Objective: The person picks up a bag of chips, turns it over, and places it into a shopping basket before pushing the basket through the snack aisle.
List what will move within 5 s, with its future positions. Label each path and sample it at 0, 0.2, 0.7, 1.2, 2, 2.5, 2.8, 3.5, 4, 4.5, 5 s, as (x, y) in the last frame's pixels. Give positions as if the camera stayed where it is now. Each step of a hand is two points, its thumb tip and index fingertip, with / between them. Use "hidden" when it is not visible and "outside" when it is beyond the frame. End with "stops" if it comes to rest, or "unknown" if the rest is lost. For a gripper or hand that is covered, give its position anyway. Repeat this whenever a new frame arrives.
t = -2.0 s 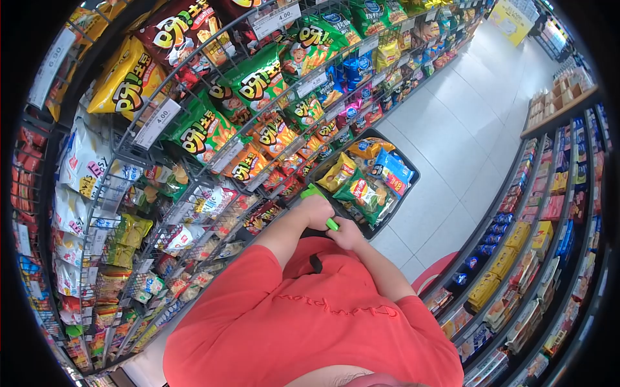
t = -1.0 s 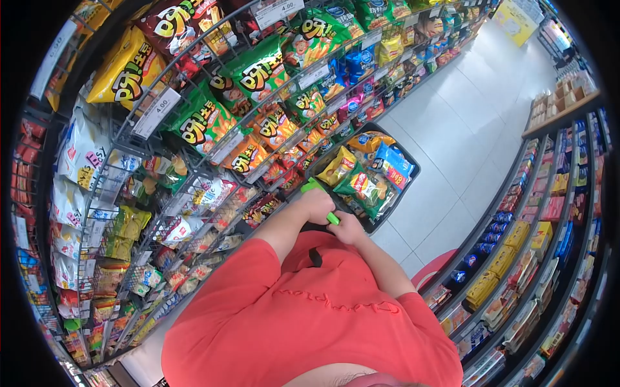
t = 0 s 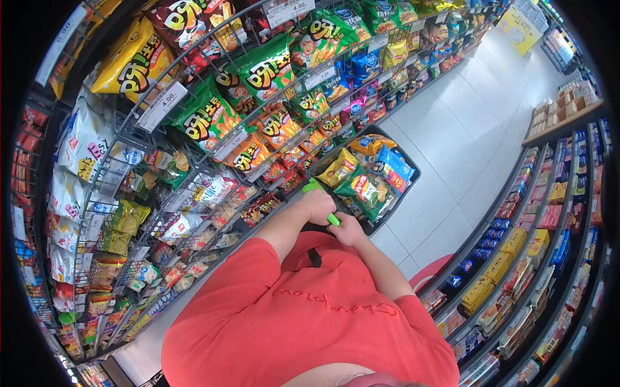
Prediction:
black wheeled shopping basket with green handle: (367, 181) (366, 181) (366, 180) (366, 181) (366, 179) (368, 177) (368, 169) (383, 139) (404, 117) (421, 112) (433, 106)
left hand: (328, 222)/(323, 215) (328, 222)/(323, 215) (327, 222)/(323, 215) (327, 222)/(324, 215) (327, 221)/(324, 214) (330, 219)/(327, 212) (335, 211)/(332, 205) (363, 176)/(362, 174) (392, 151)/(391, 150) (408, 140)/(406, 138) (424, 137)/(421, 136)
right hand: (329, 228)/(332, 222) (328, 227)/(332, 222) (329, 228)/(332, 222) (329, 228)/(332, 222) (329, 227)/(332, 222) (332, 224)/(335, 218) (337, 218)/(341, 212) (367, 188)/(367, 183) (398, 164)/(395, 159) (414, 151)/(411, 149) (429, 144)/(428, 142)

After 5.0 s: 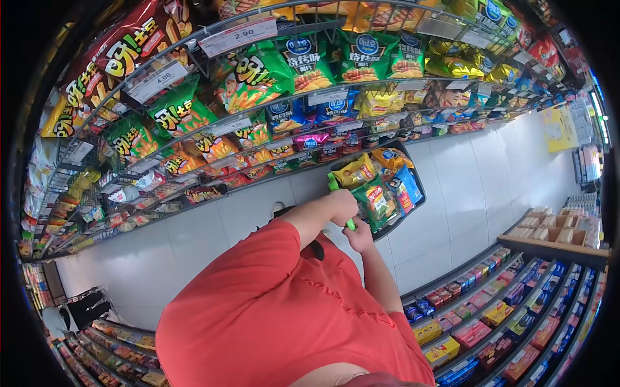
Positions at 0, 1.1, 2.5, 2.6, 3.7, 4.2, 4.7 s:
black wheeled shopping basket with green handle: (378, 190) (390, 185) (419, 172) (425, 172) (452, 170) (466, 153) (474, 150)
left hand: (341, 220)/(341, 216) (345, 215)/(345, 208) (379, 198)/(377, 194) (384, 196)/(382, 191) (417, 186)/(412, 180) (440, 172)/(437, 169) (449, 164)/(446, 162)
right hand: (344, 230)/(346, 225) (347, 223)/(347, 217) (381, 208)/(380, 204) (385, 206)/(384, 202) (420, 193)/(418, 190) (440, 181)/(438, 180) (448, 173)/(446, 173)

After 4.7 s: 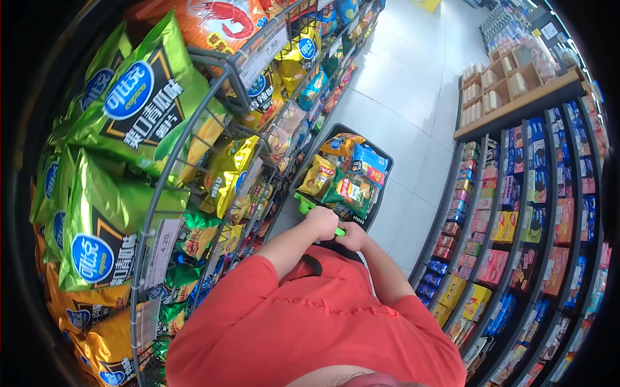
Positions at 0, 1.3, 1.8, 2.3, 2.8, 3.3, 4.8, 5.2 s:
black wheeled shopping basket with green handle: (347, 175) (370, 128) (378, 107) (385, 91) (393, 80) (395, 70) (391, 61) (394, 58)
left hand: (329, 233)/(326, 228) (374, 160)/(368, 159) (381, 127)/(376, 127) (388, 103)/(384, 103) (396, 87)/(391, 86) (405, 76)/(399, 75) (403, 71)/(400, 71) (388, 0)/outside
right hand: (336, 239)/(336, 234) (381, 166)/(380, 162) (387, 135)/(386, 133) (395, 109)/(393, 109) (402, 90)/(399, 90) (410, 79)/(406, 79) (414, 58)/(410, 59) outside

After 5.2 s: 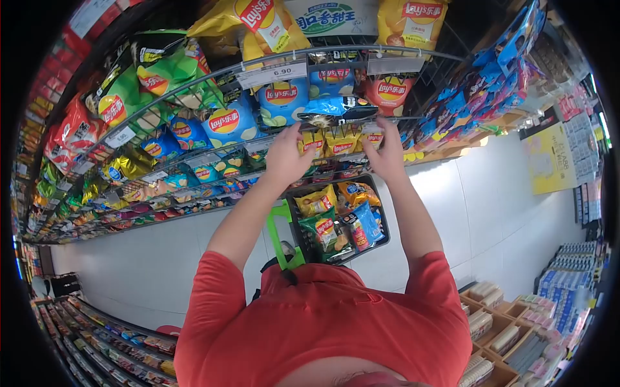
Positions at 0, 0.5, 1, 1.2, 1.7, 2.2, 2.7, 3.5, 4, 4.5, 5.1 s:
black wheeled shopping basket with green handle: (337, 220) (337, 220) (337, 220) (337, 220) (337, 220) (337, 220) (337, 220) (337, 220) (338, 216) (326, 224) (318, 227)
blue Lay's chip bag with black top: (337, 109) (340, 100) (347, 128) (347, 130) (347, 231) (342, 247) (332, 198) (321, 201) stops
left hand: (314, 150)/(300, 128) (335, 129)/(316, 101) (350, 165)/(333, 119) (342, 160)/(325, 126) (346, 227)/(331, 217) (340, 239)/(328, 234) (330, 196)/(323, 183) (334, 222)/(326, 209) (300, 243)/(297, 240) (288, 242)/(291, 242) (277, 245)/(284, 242)
right hand: (366, 142)/(375, 125) (354, 128)/(361, 105) (348, 164)/(355, 136) (346, 173)/(358, 139) (351, 234)/(358, 218) (348, 246)/(356, 233) (334, 202)/(338, 199) (344, 220)/(339, 222) (314, 249)/(312, 240) (279, 251)/(287, 247) (275, 252)/(283, 243)

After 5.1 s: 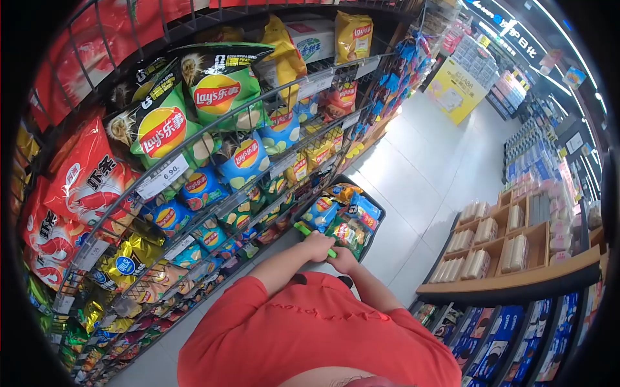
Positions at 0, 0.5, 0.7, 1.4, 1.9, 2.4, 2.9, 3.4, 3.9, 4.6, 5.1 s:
black wheeled shopping basket with green handle: (340, 224) (338, 223) (337, 227) (335, 239) (321, 258) (302, 276) (269, 295) (264, 297) stops
left hand: (326, 252)/(329, 247) (320, 257)/(322, 252) (316, 263)/(319, 258) (306, 274)/(308, 268) (293, 297)/(294, 291) (267, 314)/(270, 307) (235, 335)/(235, 325) (227, 339)/(226, 328) stops
right hand: (326, 260)/(325, 251) (321, 266)/(321, 259) (318, 270)/(318, 265) (306, 281)/(311, 270) (300, 302)/(303, 294) (271, 318)/(277, 314) (238, 340)/(246, 337) (236, 343)/(243, 341) stops

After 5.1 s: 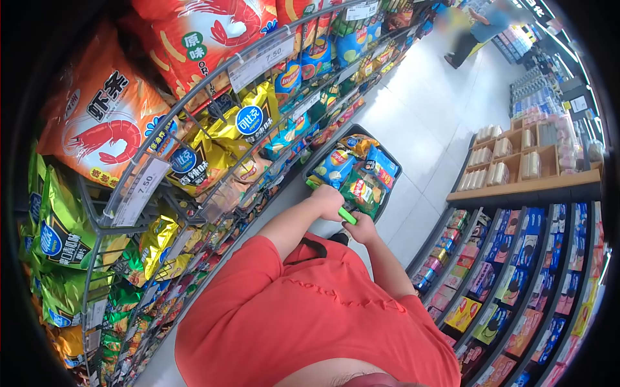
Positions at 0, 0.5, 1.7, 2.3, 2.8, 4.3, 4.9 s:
black wheeled shopping basket with green handle: (355, 175) (357, 176) (357, 176) (350, 177) (344, 180) (338, 228) (322, 256)
left hand: (338, 219)/(332, 209) (338, 220)/(332, 209) (339, 220)/(333, 210) (336, 223)/(331, 213) (332, 230)/(326, 220) (312, 277)/(304, 265) (299, 304)/(293, 294)
right hand: (344, 224)/(349, 223) (343, 225)/(348, 222) (344, 226)/(349, 223) (343, 228)/(346, 224) (338, 235)/(344, 231) (323, 281)/(330, 274) (313, 304)/(320, 301)

